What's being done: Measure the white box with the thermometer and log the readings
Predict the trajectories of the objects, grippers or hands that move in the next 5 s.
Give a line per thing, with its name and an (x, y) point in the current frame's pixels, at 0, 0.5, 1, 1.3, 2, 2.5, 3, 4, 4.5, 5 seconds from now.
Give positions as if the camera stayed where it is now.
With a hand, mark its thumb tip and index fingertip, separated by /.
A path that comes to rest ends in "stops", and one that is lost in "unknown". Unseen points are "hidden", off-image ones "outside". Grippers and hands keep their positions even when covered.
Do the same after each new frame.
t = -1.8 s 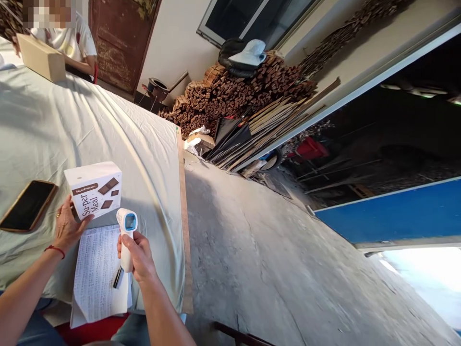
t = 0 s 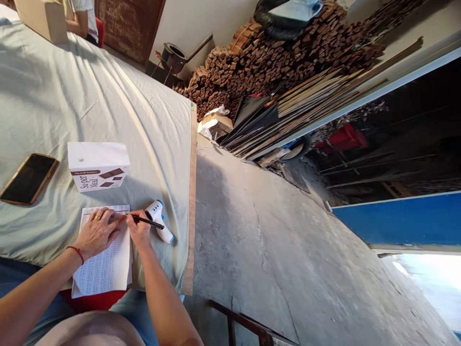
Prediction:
black pen: (145, 220) (141, 219) (140, 220) (140, 220) (140, 220) (141, 220) (144, 220) (143, 220) (133, 239) (126, 238)
left hand: (116, 228)/(121, 223) (117, 228)/(122, 222) (116, 228)/(121, 223) (117, 227)/(122, 222) (117, 227)/(122, 220) (117, 227)/(122, 221) (117, 227)/(122, 221) (117, 227)/(123, 221) (115, 227)/(119, 223) (87, 190)/(75, 171)
right hand: (128, 214)/(130, 217) (127, 215)/(127, 218) (127, 216)/(128, 218) (128, 216)/(128, 218) (130, 215)/(129, 218) (131, 215)/(129, 217) (132, 216)/(131, 217) (132, 216)/(130, 218) (135, 223)/(128, 214) (153, 223)/(159, 215)

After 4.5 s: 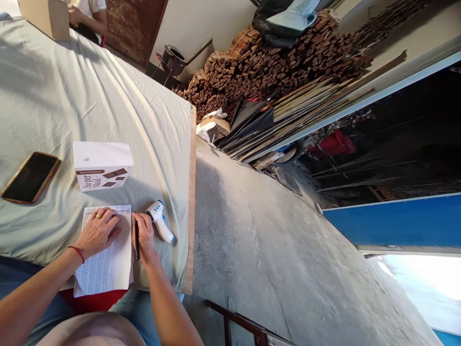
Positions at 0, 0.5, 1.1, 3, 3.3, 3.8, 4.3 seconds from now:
white Super Meal box: (103, 166) (101, 166) (102, 176) (101, 163) (100, 162) (106, 167) (106, 167)
white and blue infrared thermometer: (160, 220) (156, 216) (117, 189) (145, 230) (160, 217) (162, 225) (162, 225)
black pen: (137, 238) (129, 238) (129, 238) (129, 238) (129, 238) (131, 237) (154, 221)
left hand: (117, 226)/(121, 223) (89, 189)/(78, 170) (82, 186)/(84, 184) (97, 186)/(86, 172) (94, 184)/(76, 173) (112, 222)/(117, 215) (112, 227)/(120, 217)
right hand: (137, 222)/(130, 214) (154, 223)/(160, 215) (110, 192)/(111, 192) (136, 230)/(136, 228) (154, 226)/(161, 216) (137, 220)/(129, 219) (133, 216)/(133, 215)

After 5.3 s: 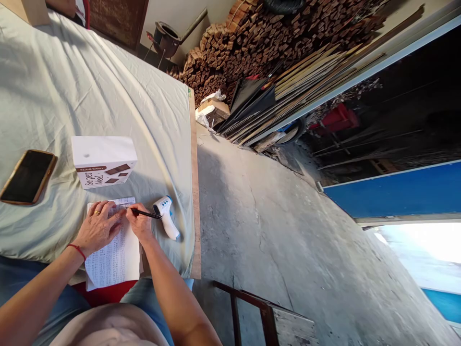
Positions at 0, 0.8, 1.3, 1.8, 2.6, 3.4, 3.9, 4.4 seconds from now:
white and blue infrared thermometer: (166, 216) (166, 216) (166, 216) (166, 216) (166, 216) (166, 216) (163, 211) (132, 200)
black pen: (145, 213) (145, 214) (145, 213) (146, 214) (147, 214) (127, 242) stops
left hand: (117, 221)/(123, 212) (117, 221)/(124, 212) (117, 221)/(124, 213) (117, 221)/(124, 212) (117, 221)/(124, 212) (93, 188)/(81, 169) (96, 185)/(86, 176) (91, 185)/(90, 176)
right hand: (128, 208)/(128, 211) (129, 208)/(129, 211) (130, 208)/(130, 211) (131, 208)/(130, 211) (132, 208)/(131, 211) (144, 221)/(135, 210) (161, 221)/(168, 210) (129, 203)/(128, 211)

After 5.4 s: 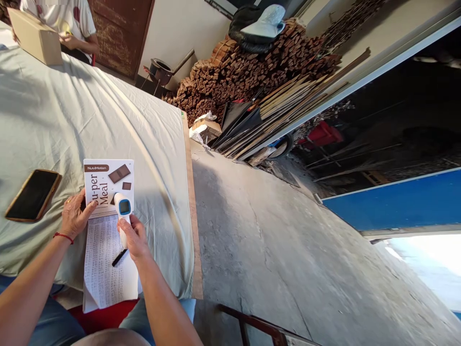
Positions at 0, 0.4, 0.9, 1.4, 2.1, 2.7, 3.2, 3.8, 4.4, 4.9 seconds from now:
white Super Meal box: (109, 187) (109, 187) (109, 184) (104, 177) (107, 179) stops
white and blue infrared thermometer: (123, 216) (124, 217) (132, 223) (161, 225) (166, 229) stops
black pen: (121, 255) (121, 255) (121, 255) (121, 255) (135, 253) (135, 261) (165, 239) (151, 229) stops
left hand: (94, 201)/(94, 193) (95, 201)/(93, 193) (102, 207)/(85, 183) (95, 200)/(80, 190) (120, 233)/(127, 229) stops
right hand: (120, 219)/(121, 225) (120, 218)/(120, 227) (130, 224)/(125, 231) (155, 232)/(159, 226) (145, 236)/(141, 237) (141, 236)/(137, 237) (142, 226)/(139, 226) (135, 225)/(134, 227) stops

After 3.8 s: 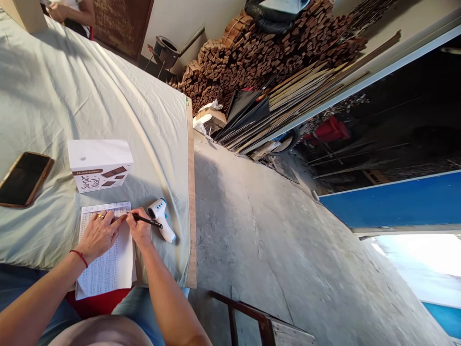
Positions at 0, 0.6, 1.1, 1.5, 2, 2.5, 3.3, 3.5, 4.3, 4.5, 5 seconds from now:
white Super Meal box: (101, 164) (101, 164) (101, 164) (101, 164) (101, 164) (101, 164) (101, 164) (99, 165) (106, 176) (106, 175) (99, 169)
white and blue infrared thermometer: (162, 219) (162, 219) (162, 219) (162, 219) (162, 219) (162, 219) (162, 219) (159, 216) (116, 212) (113, 211) (116, 212)
black pen: (145, 220) (143, 220) (144, 220) (144, 220) (145, 220) (148, 221) (136, 251) (128, 257) stops
left hand: (115, 223)/(124, 215) (115, 223)/(124, 216) (115, 224)/(124, 216) (115, 223)/(125, 216) (116, 223)/(125, 216) (116, 223)/(125, 216) (100, 212)/(99, 207) (90, 197)/(75, 173) (84, 189)/(78, 173) (85, 190)/(83, 176) unknown
right hand: (130, 214)/(129, 216) (130, 214)/(129, 216) (130, 214)/(129, 217) (131, 214)/(130, 216) (131, 214)/(130, 217) (133, 214)/(132, 216) (142, 223)/(132, 213) (151, 223)/(149, 210) (112, 215)/(115, 222) stops

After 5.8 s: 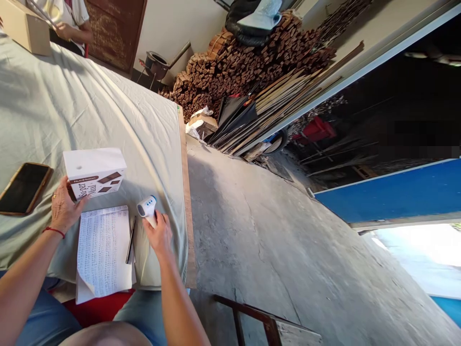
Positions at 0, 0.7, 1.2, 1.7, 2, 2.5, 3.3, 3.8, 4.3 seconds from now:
white and blue infrared thermometer: (149, 211) (156, 217) stops
black pen: (131, 239) (135, 240) (142, 227) stops
left hand: (88, 193)/(73, 179) (109, 230)/(114, 222) stops
right hand: (144, 219)/(150, 213) (138, 227)/(131, 217) (130, 218)/(126, 216) (123, 220)/(123, 222) (123, 220)/(122, 223) (124, 220)/(123, 224) stops

